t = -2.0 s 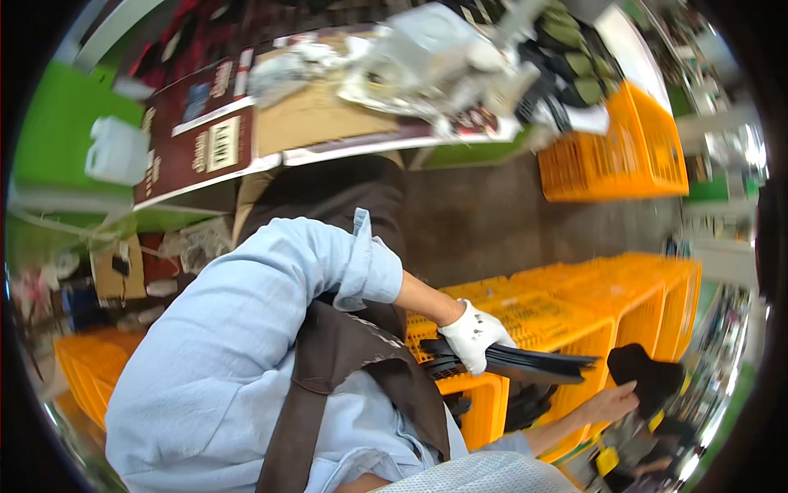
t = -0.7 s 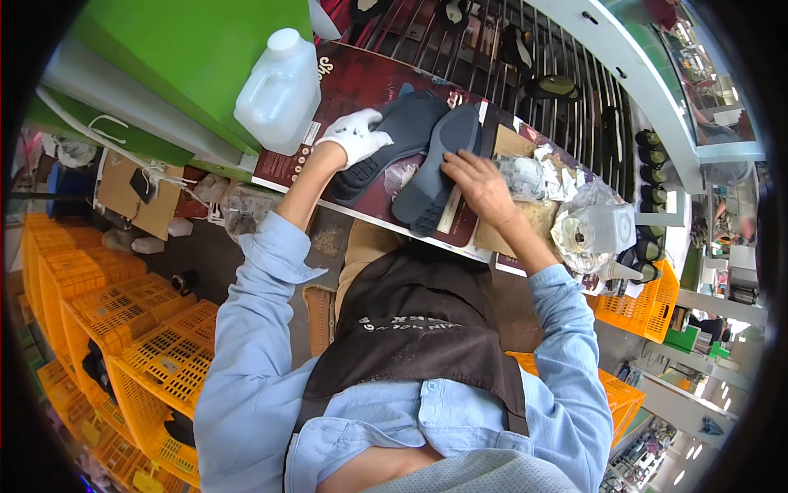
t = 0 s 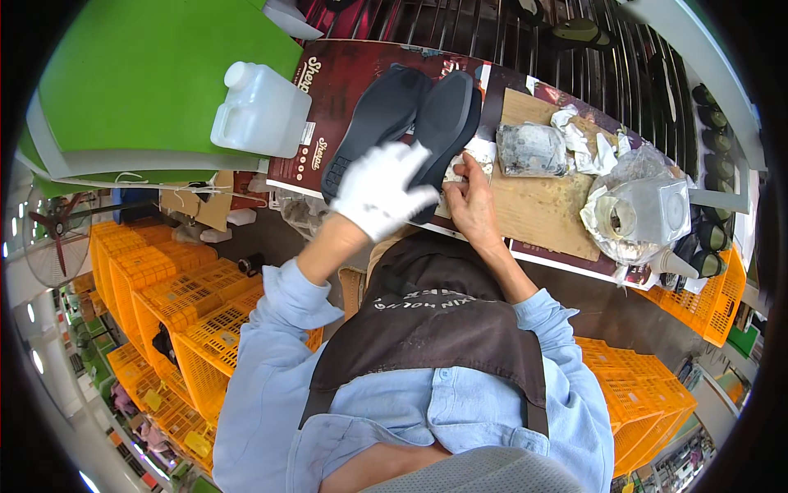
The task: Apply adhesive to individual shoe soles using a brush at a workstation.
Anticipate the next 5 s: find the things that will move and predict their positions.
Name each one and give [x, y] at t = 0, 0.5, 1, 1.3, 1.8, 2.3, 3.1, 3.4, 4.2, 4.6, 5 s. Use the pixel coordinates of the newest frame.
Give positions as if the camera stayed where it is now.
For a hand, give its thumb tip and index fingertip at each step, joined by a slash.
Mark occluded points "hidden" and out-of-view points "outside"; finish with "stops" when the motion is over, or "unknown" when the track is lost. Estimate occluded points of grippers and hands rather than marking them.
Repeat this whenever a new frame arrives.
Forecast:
black shoe sole: [441, 133] [443, 149] [449, 134] [542, 176] [538, 180] [539, 185] [538, 191] [534, 192] [523, 191] [514, 192] [506, 195]
small adhesive brush: hidden hidden hidden hidden [615, 219] [624, 217] [569, 138] [536, 179] [575, 124] [560, 116] [530, 132]
left hand: [414, 185]/[413, 147] [402, 174]/[402, 146] [428, 177]/[443, 149] [507, 215]/[518, 186] [507, 219]/[520, 213] [501, 223]/[518, 215] [512, 253]/[524, 218] [510, 252]/[524, 220] [487, 251]/[506, 219] [473, 245]/[493, 214] [471, 241]/[494, 212]
right hand: [447, 184]/[465, 153] [446, 164]/[455, 149] [458, 173]/[470, 160] [602, 231]/[616, 218] [612, 227]/[621, 216] [630, 224]/[638, 217] [578, 155]/[585, 140] [555, 171]/[555, 161] [584, 120]/[583, 113] [574, 105]/[574, 98] [538, 117]/[530, 108]

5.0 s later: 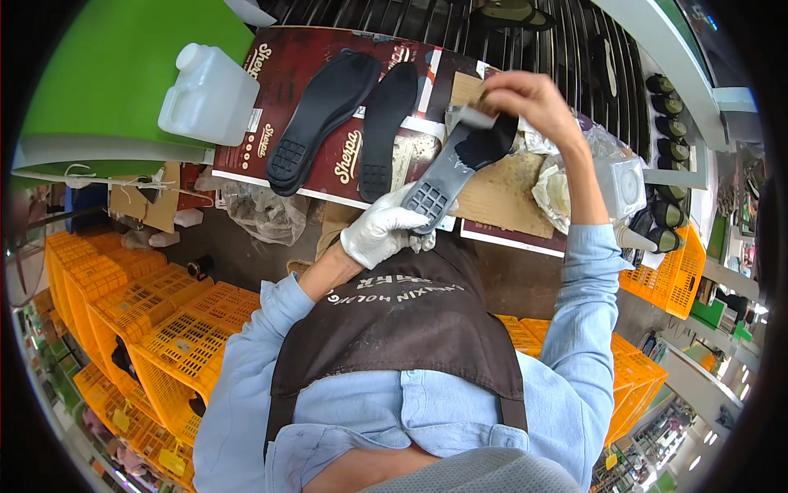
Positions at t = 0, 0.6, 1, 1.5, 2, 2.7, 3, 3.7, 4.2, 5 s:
black shoe sole: [458, 166] [449, 171] [453, 162] [465, 153] [470, 153] [481, 154] [483, 153] [485, 154] [483, 152] [458, 161]
small adhesive brush: [480, 112] [452, 147] [453, 126] [487, 136] [466, 182] [463, 217] [445, 236] [466, 197] [516, 131] [517, 106]
left hand: [423, 219]/[445, 191] [434, 216]/[451, 187] [438, 213]/[454, 186] [423, 173]/[459, 175] [406, 151]/[459, 159] [421, 153]/[484, 178] [414, 148]/[487, 177] [415, 151]/[485, 174] [440, 178]/[474, 182] [388, 183]/[423, 167]
right hand: [488, 97]/[480, 89] [463, 130]/[456, 121] [478, 121]/[474, 104] [501, 162]/[503, 144] [484, 209]/[483, 193] [480, 222]/[484, 206] [454, 238]/[454, 222] [474, 210]/[482, 195] [533, 126]/[536, 120] [528, 104]/[526, 93]

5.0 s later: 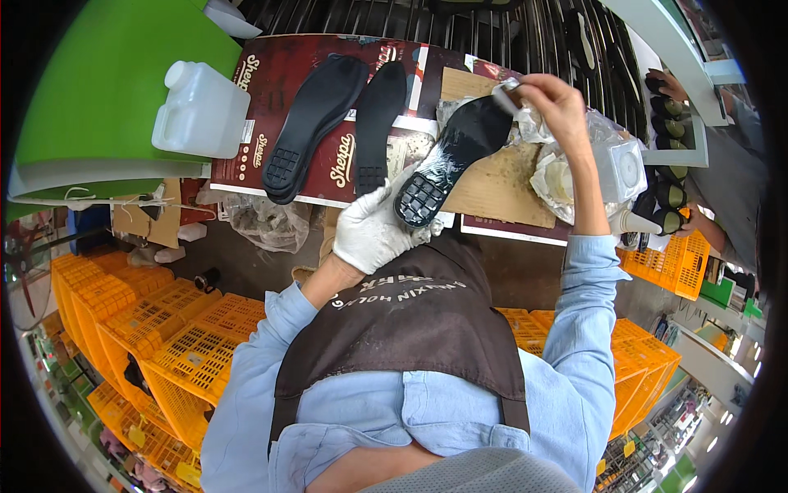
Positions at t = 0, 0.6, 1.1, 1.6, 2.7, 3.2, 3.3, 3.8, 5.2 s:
black shoe sole: [452, 157] [439, 157] [440, 155] [467, 14] hidden hidden hidden hidden hidden
black shoe sole: [376, 126] [376, 126] [376, 126] hidden [370, 128] [368, 132] [367, 134] [459, 151] [466, 159]
small adhesive brush: [508, 96] [477, 80] [439, 107] [572, 158] [586, 186] [571, 177] [572, 177] [574, 181] [504, 113]
left hand: [383, 184]/[417, 165] [368, 184]/[399, 159] [366, 175]/[401, 158] [346, 97]/[405, 41] [377, 193]/[352, 150] [374, 176]/[374, 160] [374, 175]/[376, 158] [448, 206]/[456, 203] [448, 220]/[457, 206]
right hand: [519, 93]/[517, 83] [482, 80]/[476, 73] [457, 103]/[452, 91] [590, 162]/[592, 150] [589, 196]/[597, 182] [573, 181]/[580, 175] [576, 182]/[584, 175] [581, 190]/[587, 182] [526, 104]/[528, 92]

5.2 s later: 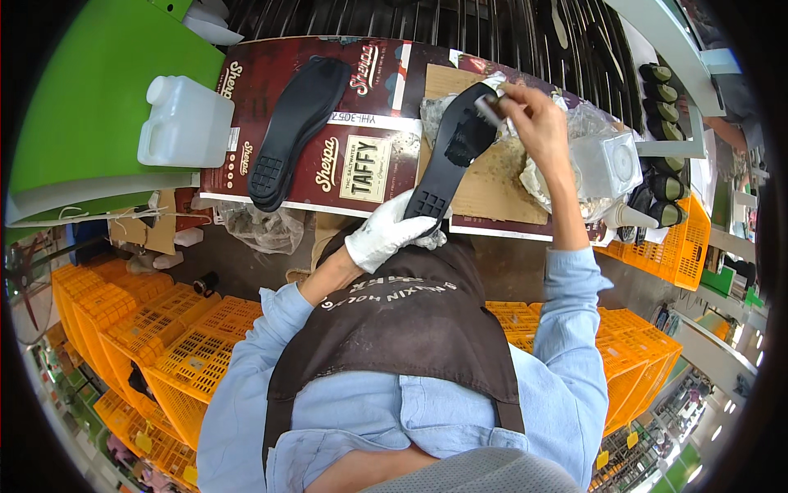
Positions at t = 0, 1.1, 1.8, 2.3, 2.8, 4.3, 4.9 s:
black shoe sole: [452, 158] [433, 170] [422, 164] [429, 154] [439, 152] [463, 143] [461, 144]
small adhesive brush: [491, 108] [437, 120] [422, 119] [454, 84] [442, 150] [439, 198] [452, 191]
left hand: [434, 222]/[445, 207] [416, 216]/[426, 198] [417, 224]/[427, 185] [423, 220]/[431, 178] [381, 166]/[435, 163] [388, 148]/[468, 168] [419, 166]/[458, 168]
right hand: [514, 98]/[516, 86] [459, 92]/[451, 81] [431, 117]/[423, 103] [463, 111]/[456, 93] [465, 167]/[462, 154] [448, 220]/[453, 207] [473, 199]/[479, 181]

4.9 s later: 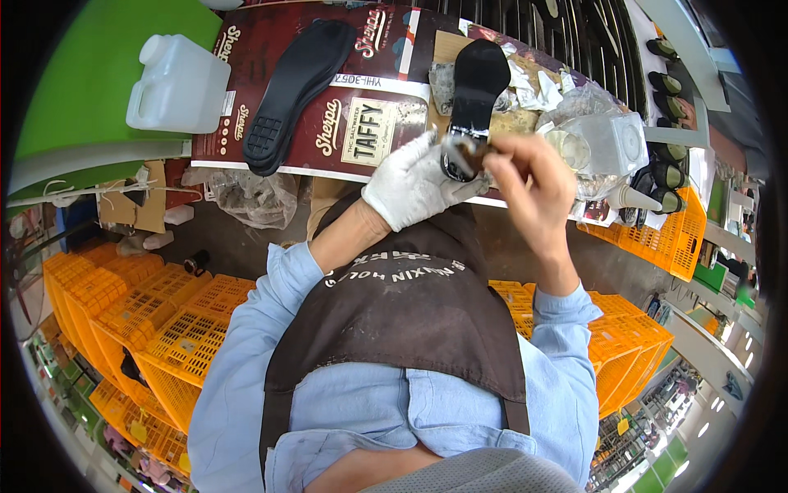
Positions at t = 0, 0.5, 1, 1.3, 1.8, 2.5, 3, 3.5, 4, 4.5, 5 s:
black shoe sole: [473, 108] [471, 109] [466, 114] [457, 125] [442, 126] [436, 126] [446, 118] [594, 31] hidden hidden hidden
small adhesive brush: [465, 153] [476, 101] [515, 64] [507, 51] [466, 56] [450, 54] [442, 136] [588, 167] [563, 164] [556, 144] [587, 154]
left hand: [428, 129]/[469, 132] [438, 144]/[458, 126] [425, 154]/[445, 131] [406, 162]/[436, 140] [378, 165]/[419, 134] [369, 150]/[408, 122] [375, 137]/[420, 122] [498, 84]/[548, 42] outside [300, 110]/[268, 78] [277, 134]/[248, 105]
right hand: [488, 162]/[495, 144] [499, 85]/[499, 73] [525, 55]/[525, 49] [513, 42]/[514, 36] [479, 41]/[475, 33] [457, 49]/[445, 38] [483, 144]/[482, 127] [600, 176]/[606, 165] [576, 170]/[580, 158] [562, 152]/[568, 137] [593, 157]/[601, 148]

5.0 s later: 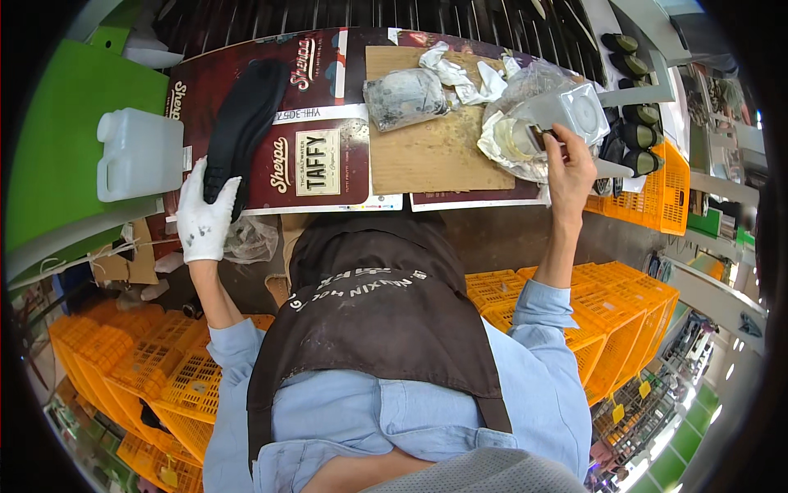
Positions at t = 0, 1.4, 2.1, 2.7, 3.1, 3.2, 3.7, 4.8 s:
black shoe sole: [238, 133] [404, 138] [403, 138] [395, 140] [389, 141] [387, 140] [382, 143] [369, 158]
small adhesive brush: [540, 137] [470, 94] [432, 101] [432, 78] [442, 47] [440, 43] [408, 42] [360, 124]
left hand: [234, 181]/[204, 159] [408, 203]/[415, 186] [408, 204]/[416, 184] [393, 207]/[403, 182] [381, 207]/[393, 180] [379, 207]/[389, 178] [373, 206]/[383, 172] [378, 218]/[382, 177]
right hand: [548, 138]/[555, 126] [484, 103]/[487, 88] [453, 93]/[455, 80] [452, 60]/[454, 49] [452, 38]/[455, 28] [441, 40]/[442, 29] [413, 37]/[410, 30] [368, 104]/[358, 93]

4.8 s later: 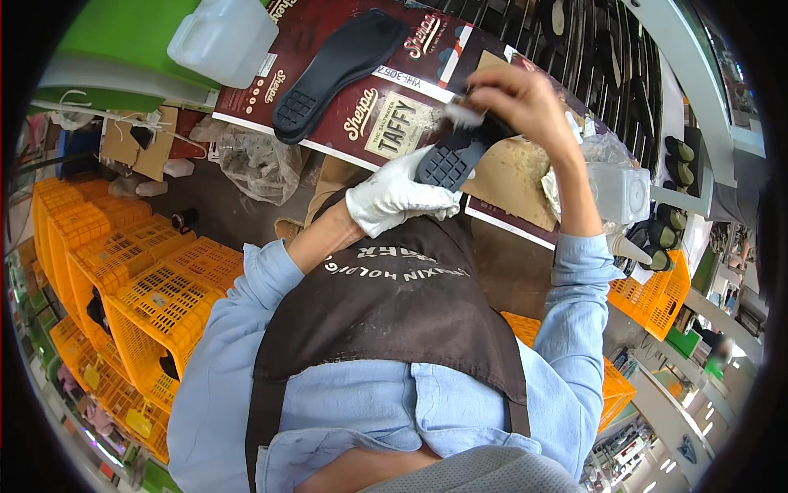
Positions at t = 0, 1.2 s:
black shoe sole: [465, 145] [478, 131]
small adhesive brush: [465, 112] [481, 141]
left hand: [454, 201]/[465, 168] [410, 120]/[467, 135]
right hand: [482, 100]/[476, 86] [497, 160]/[496, 144]

